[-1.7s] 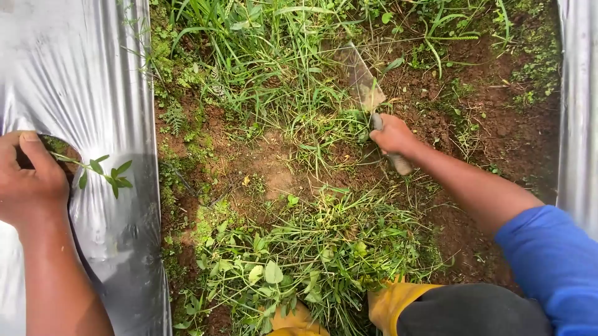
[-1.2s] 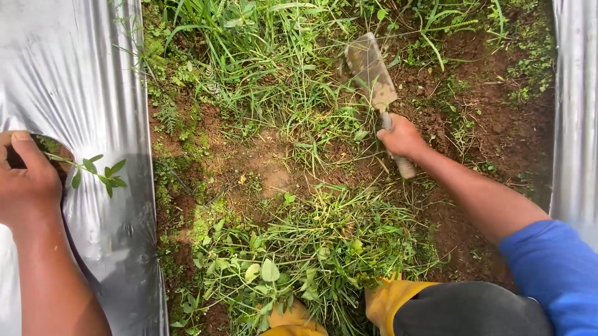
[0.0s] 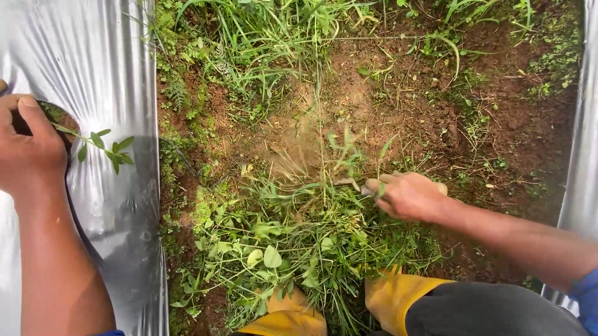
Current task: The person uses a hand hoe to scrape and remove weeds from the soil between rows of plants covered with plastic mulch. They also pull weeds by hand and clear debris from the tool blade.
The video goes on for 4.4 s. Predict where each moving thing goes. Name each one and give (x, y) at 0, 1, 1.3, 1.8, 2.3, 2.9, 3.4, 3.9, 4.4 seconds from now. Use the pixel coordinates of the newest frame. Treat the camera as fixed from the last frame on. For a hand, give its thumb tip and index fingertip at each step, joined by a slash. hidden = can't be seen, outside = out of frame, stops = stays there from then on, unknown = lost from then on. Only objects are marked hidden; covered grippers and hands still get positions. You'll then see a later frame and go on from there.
hand hoe with wooden handle: (353, 185) (337, 174) (332, 182) (337, 187) (332, 187) (410, 104) (391, 121) (423, 103) (409, 105)
left hand: (23, 101)/(28, 102) (313, 227)/(323, 188) (294, 226)/(285, 196) (260, 212)/(256, 166) (301, 230)/(310, 190) (255, 198)/(248, 208) (213, 156)/(214, 147) (217, 152)/(210, 140) (215, 155)/(208, 153)
right hand: (377, 197)/(373, 191) (371, 208)/(367, 206) (368, 214)/(363, 211) (372, 218)/(365, 215) (367, 219)/(361, 215) (410, 130)/(409, 132) (391, 145)/(395, 150) (412, 124)/(411, 130) (400, 126)/(405, 131)

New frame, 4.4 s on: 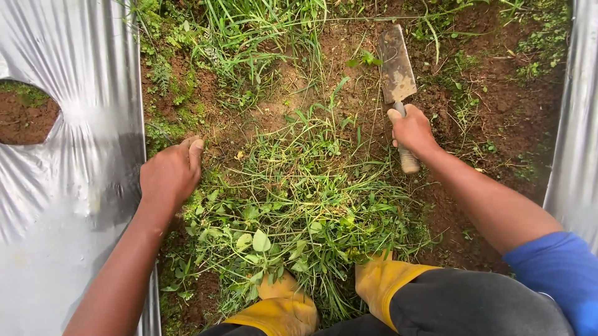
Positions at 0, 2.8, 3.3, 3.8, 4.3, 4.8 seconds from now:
hand hoe with wooden handle: (399, 91) (330, 70) (329, 61) (323, 69) (324, 64) (319, 55)
right hand: (390, 114)/(396, 118) (332, 84)/(329, 94) (333, 78)/(334, 90) (332, 90)/(325, 96) (331, 81)/(327, 93) (325, 73)/(321, 84)

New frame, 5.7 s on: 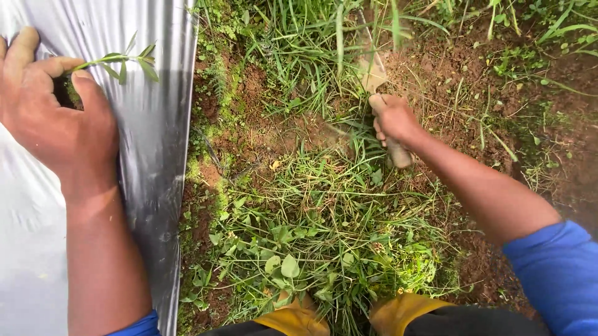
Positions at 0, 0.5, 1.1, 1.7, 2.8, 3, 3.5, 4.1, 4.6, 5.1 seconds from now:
hand hoe with wooden handle: (373, 78) (366, 77) (344, 110) (358, 142) (447, 122) (400, 112) (323, 79) (361, 226) (442, 102) (399, 187)
pile of cut weeds: (332, 235) (332, 235) (332, 235) (332, 235) (332, 235) (332, 235) (332, 235) (326, 252) (334, 244) (334, 244)
left hand: (74, 77)/(76, 64) (64, 68)/(71, 62) (63, 65)/(73, 62) (66, 69)/(69, 60) (68, 83)/(73, 72) (70, 82)/(72, 73) (85, 83)/(88, 72) (87, 82)/(94, 78) (89, 85)/(91, 77) (94, 84)/(93, 76)
right hand: (372, 98)/(372, 114) (373, 94)/(369, 104) (353, 115)/(358, 130) (367, 164)/(374, 165) (480, 146)/(497, 132) (439, 125)/(434, 120) (360, 110)/(350, 112) (406, 228)/(387, 229) (431, 142)/(436, 144) (419, 213)/(426, 218)

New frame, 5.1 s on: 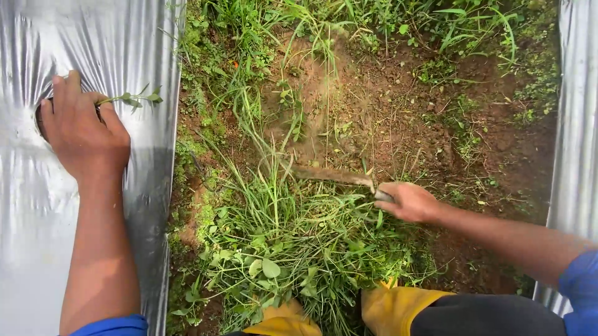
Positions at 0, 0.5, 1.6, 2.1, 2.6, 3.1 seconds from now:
hand hoe with wooden handle: (360, 182) (380, 133) (319, 192) (343, 245) (374, 141) (375, 150)
pile of cut weeds: (311, 243) (311, 243) (302, 248) (301, 271) (315, 249) (315, 249)
left hand: (104, 107)/(104, 104) (106, 107)/(103, 101) (112, 106)/(112, 103) (112, 108)/(112, 105) (235, 159)/(237, 159) (275, 194)/(278, 188)
right hand: (380, 201)/(387, 205) (380, 146)/(385, 162) (332, 207)/(341, 204) (352, 255)/(364, 248) (376, 164)/(385, 175) (380, 168)/(391, 179)

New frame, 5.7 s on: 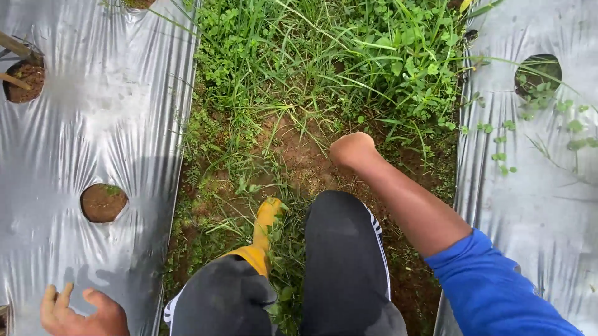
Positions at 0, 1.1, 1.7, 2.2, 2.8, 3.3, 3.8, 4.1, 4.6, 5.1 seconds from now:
hand hoe with wooden handle: hidden hidden (352, 169) (284, 169) (281, 157) (269, 151) (266, 138) (263, 134) (263, 136) (259, 129)
left hand: (85, 290)/(67, 287) (120, 118)/(87, 96) (102, 107)/(78, 78) (104, 106)/(74, 75) stops
right hand: (350, 170)/(351, 168) (334, 181)/(340, 156) (371, 195)/(369, 193) (304, 202)/(304, 191) (289, 187)/(292, 175) (278, 170)/(283, 163) (272, 160)/(284, 152) (277, 165)/(280, 149) (268, 160)/(278, 152) (267, 153)/(273, 142)

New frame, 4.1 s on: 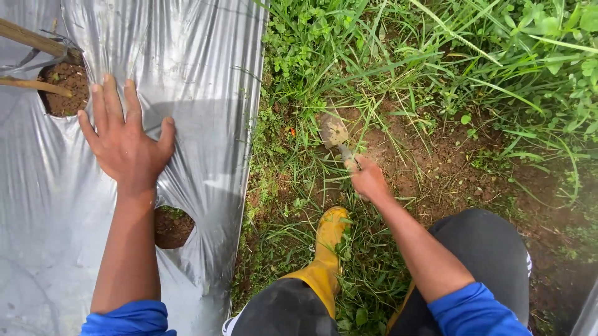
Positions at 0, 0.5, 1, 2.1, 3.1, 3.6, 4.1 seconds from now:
hand hoe with wooden handle: (337, 136) (342, 142) (330, 126) (379, 166) (426, 228) (415, 203) (432, 183)
uprooted grass tuft: (309, 89) (309, 89) (309, 89) (346, 88) (330, 78) (292, 48) (225, 85)
left hand: (166, 116)/(129, 82) (165, 117)/(130, 80) (164, 118)/(129, 83) (168, 122)/(130, 83) (331, 140)/(322, 120) (296, 97)/(284, 76) (236, 137)/(212, 151)
right hand: (356, 176)/(357, 154) (349, 173)/(357, 160) (340, 158)/(345, 143) (401, 203)/(400, 178) (446, 281)/(434, 246) (407, 241)/(410, 214) (425, 247)/(412, 205)

